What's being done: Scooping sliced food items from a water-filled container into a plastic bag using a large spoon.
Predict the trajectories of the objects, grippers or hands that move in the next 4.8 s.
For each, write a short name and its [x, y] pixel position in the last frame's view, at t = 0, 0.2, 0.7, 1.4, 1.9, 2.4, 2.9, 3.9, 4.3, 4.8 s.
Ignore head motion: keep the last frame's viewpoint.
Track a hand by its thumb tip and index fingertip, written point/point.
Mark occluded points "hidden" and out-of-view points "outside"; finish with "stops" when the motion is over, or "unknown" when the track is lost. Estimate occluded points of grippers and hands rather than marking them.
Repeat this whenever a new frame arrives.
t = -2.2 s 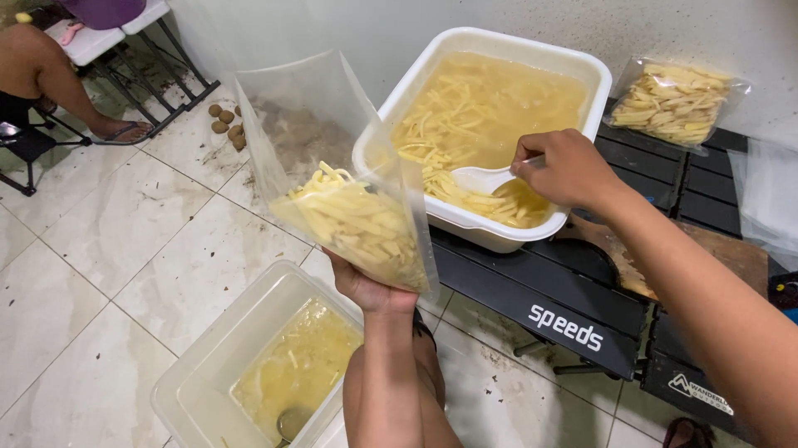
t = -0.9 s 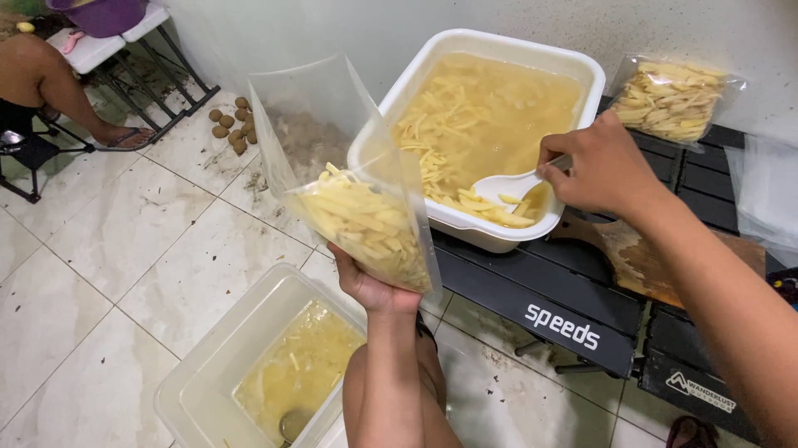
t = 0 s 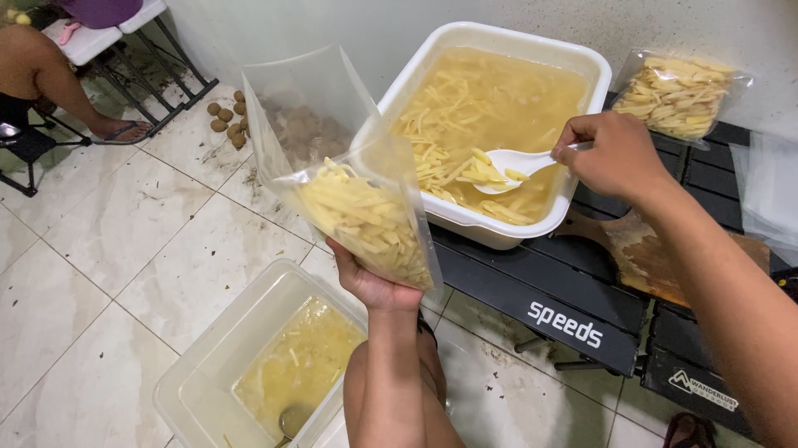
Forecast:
open clear plastic bag of potato strips: [343, 177] [344, 178] [348, 178] [346, 175] [348, 176] [350, 176] [356, 176] [355, 173] [358, 173] [366, 171]
large white plastic spoon: [536, 162] [548, 162] [525, 181] [536, 181] [545, 175] [539, 188] [534, 202] [542, 185] [553, 175] [537, 187]
left hand: [333, 240]/[356, 201] [334, 240]/[357, 200] [336, 239]/[361, 199] [335, 237]/[360, 198] [335, 236]/[360, 197] [336, 235]/[363, 196] [341, 235]/[368, 195] [341, 232]/[365, 192] [344, 230]/[366, 191] [351, 227]/[373, 189]
right hand: [557, 152]/[557, 160] [573, 152]/[571, 160] [546, 169]/[552, 173] [550, 168]/[555, 178] [571, 165]/[565, 174] [558, 178]/[563, 180] [568, 184]/[575, 211] [569, 179]/[563, 191] [577, 167]/[579, 176] [558, 178]/[560, 184]

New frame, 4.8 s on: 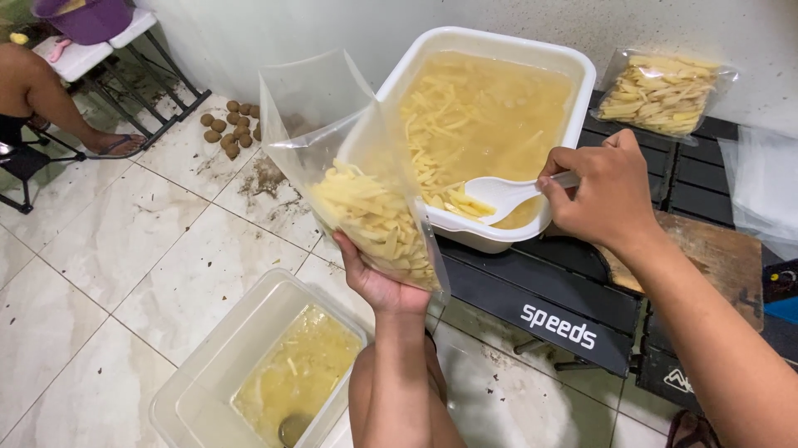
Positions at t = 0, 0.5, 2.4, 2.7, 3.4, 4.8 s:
open clear plastic bag of potato strips: [353, 179] [353, 176] [685, 300] [706, 334] [732, 352] [739, 336]
large white plastic spoon: [526, 189] [524, 186] hidden hidden outside outside
left hand: [339, 236]/[362, 196] [344, 230]/[364, 194] [602, 288]/[634, 281] [620, 323]/[653, 314] [650, 346]/[680, 340] [645, 328]/[681, 316]

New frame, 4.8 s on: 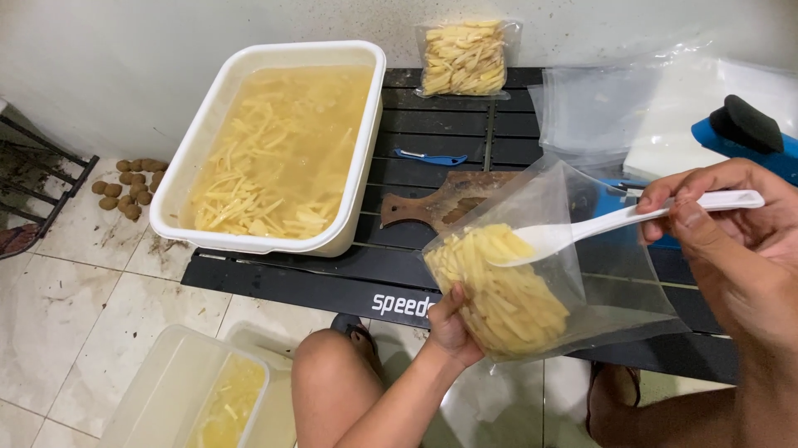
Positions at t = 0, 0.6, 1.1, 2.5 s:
open clear plastic bag of potato strips: [539, 268] [541, 269] [528, 258] [529, 249]
large white plastic spoon: [605, 224] [627, 238] [638, 232] [621, 231]
left hand: [458, 286]/[504, 261] [458, 286]/[502, 263] [464, 289]/[493, 257] [439, 293]/[479, 248]
right hand: [677, 203]/[676, 200] [710, 199]/[712, 183] [744, 207]/[743, 169] [709, 229]/[717, 188]

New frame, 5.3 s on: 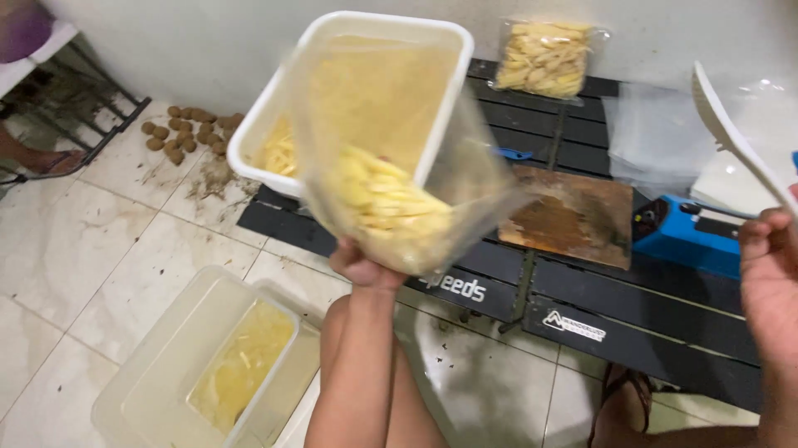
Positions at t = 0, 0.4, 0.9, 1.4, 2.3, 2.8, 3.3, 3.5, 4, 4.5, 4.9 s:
open clear plastic bag of potato strips: [393, 168] [209, 173] [269, 164] [238, 160] [234, 164] [243, 162] [246, 163] [245, 164] [243, 170] [284, 169] [380, 169]
large white plastic spoon: [742, 149] [566, 178] [402, 147] [399, 167] [407, 164] [405, 165] [392, 166] [390, 167] [397, 160] [470, 70] [559, 46]
left hand: [347, 242]/[368, 167] [260, 236]/[281, 179] [236, 227]/[257, 189] [219, 224]/[249, 185] [222, 223]/[249, 182] [221, 215]/[253, 182] [222, 210]/[254, 178] [218, 210]/[253, 179] [206, 219]/[246, 182] [243, 213]/[275, 175] [318, 215]/[375, 183]
right hand: outside [598, 226]/[583, 190] [416, 140]/[413, 128] [408, 156]/[413, 154] [427, 150]/[428, 150] [427, 152]/[424, 154] [413, 156]/[412, 156] [411, 159]/[409, 157] [420, 158]/[415, 160] [507, 60]/[500, 62] [612, 16]/[602, 31]

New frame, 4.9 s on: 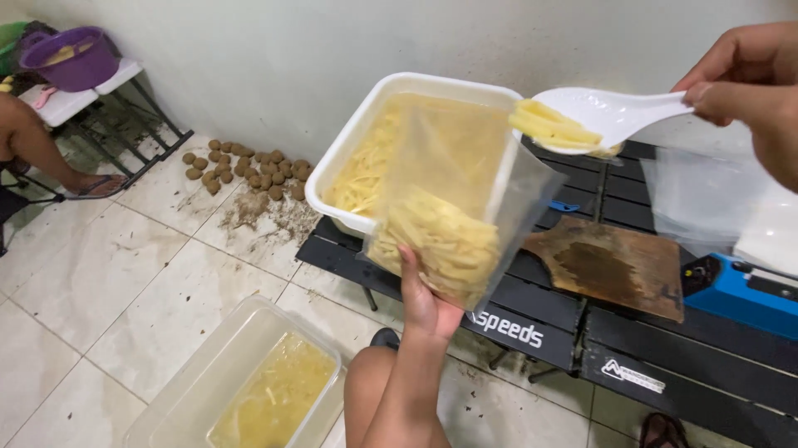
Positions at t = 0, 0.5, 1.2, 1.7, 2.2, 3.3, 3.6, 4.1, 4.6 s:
open clear plastic bag of potato strips: [455, 209] [579, 240] [605, 240] [644, 282] [643, 281] [645, 279] [634, 282] [632, 279] [626, 230]
large white plastic spoon: [636, 112] [700, 236] [744, 266] [784, 307] [795, 303] [793, 315] [789, 295] [765, 286] outside
left hand: [400, 248]/[443, 221] [540, 273]/[529, 235] [560, 271]/[565, 236] [605, 309]/[591, 269] [600, 307]/[590, 269] [618, 315]/[589, 266] [571, 290]/[592, 273] [573, 289]/[591, 270] [582, 289]/[577, 242]
right hand: [689, 91]/[678, 103] [746, 218]/[731, 228] outside outside outside outside outside outside outside

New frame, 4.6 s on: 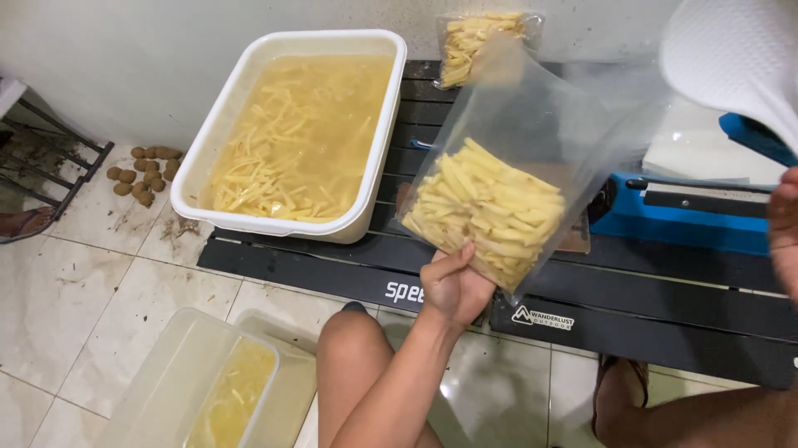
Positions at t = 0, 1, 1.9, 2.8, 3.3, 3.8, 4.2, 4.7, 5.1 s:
open clear plastic bag of potato strips: [514, 174] [463, 176] [552, 184] [305, 195] [182, 232] [119, 261] [106, 259] [103, 259] [146, 243]
large white plastic spoon: [767, 93] [547, 226] hidden [524, 218] [512, 164] [353, 57] [323, 81] [323, 124] [331, 150]
left hand: [476, 246]/[472, 195] [454, 254]/[448, 199] [541, 264]/[523, 206] [285, 277]/[298, 211] [177, 305]/[178, 259] [112, 319]/[136, 269] [109, 308]/[131, 261] [125, 304]/[146, 259] [139, 306]/[162, 260]
right hand: outside [567, 229]/[574, 232] [636, 210]/[610, 193] [545, 236]/[550, 220] [516, 185]/[527, 157] [399, 63]/[391, 76] [345, 82]/[357, 84] [335, 112]/[337, 117] [354, 134]/[367, 140]

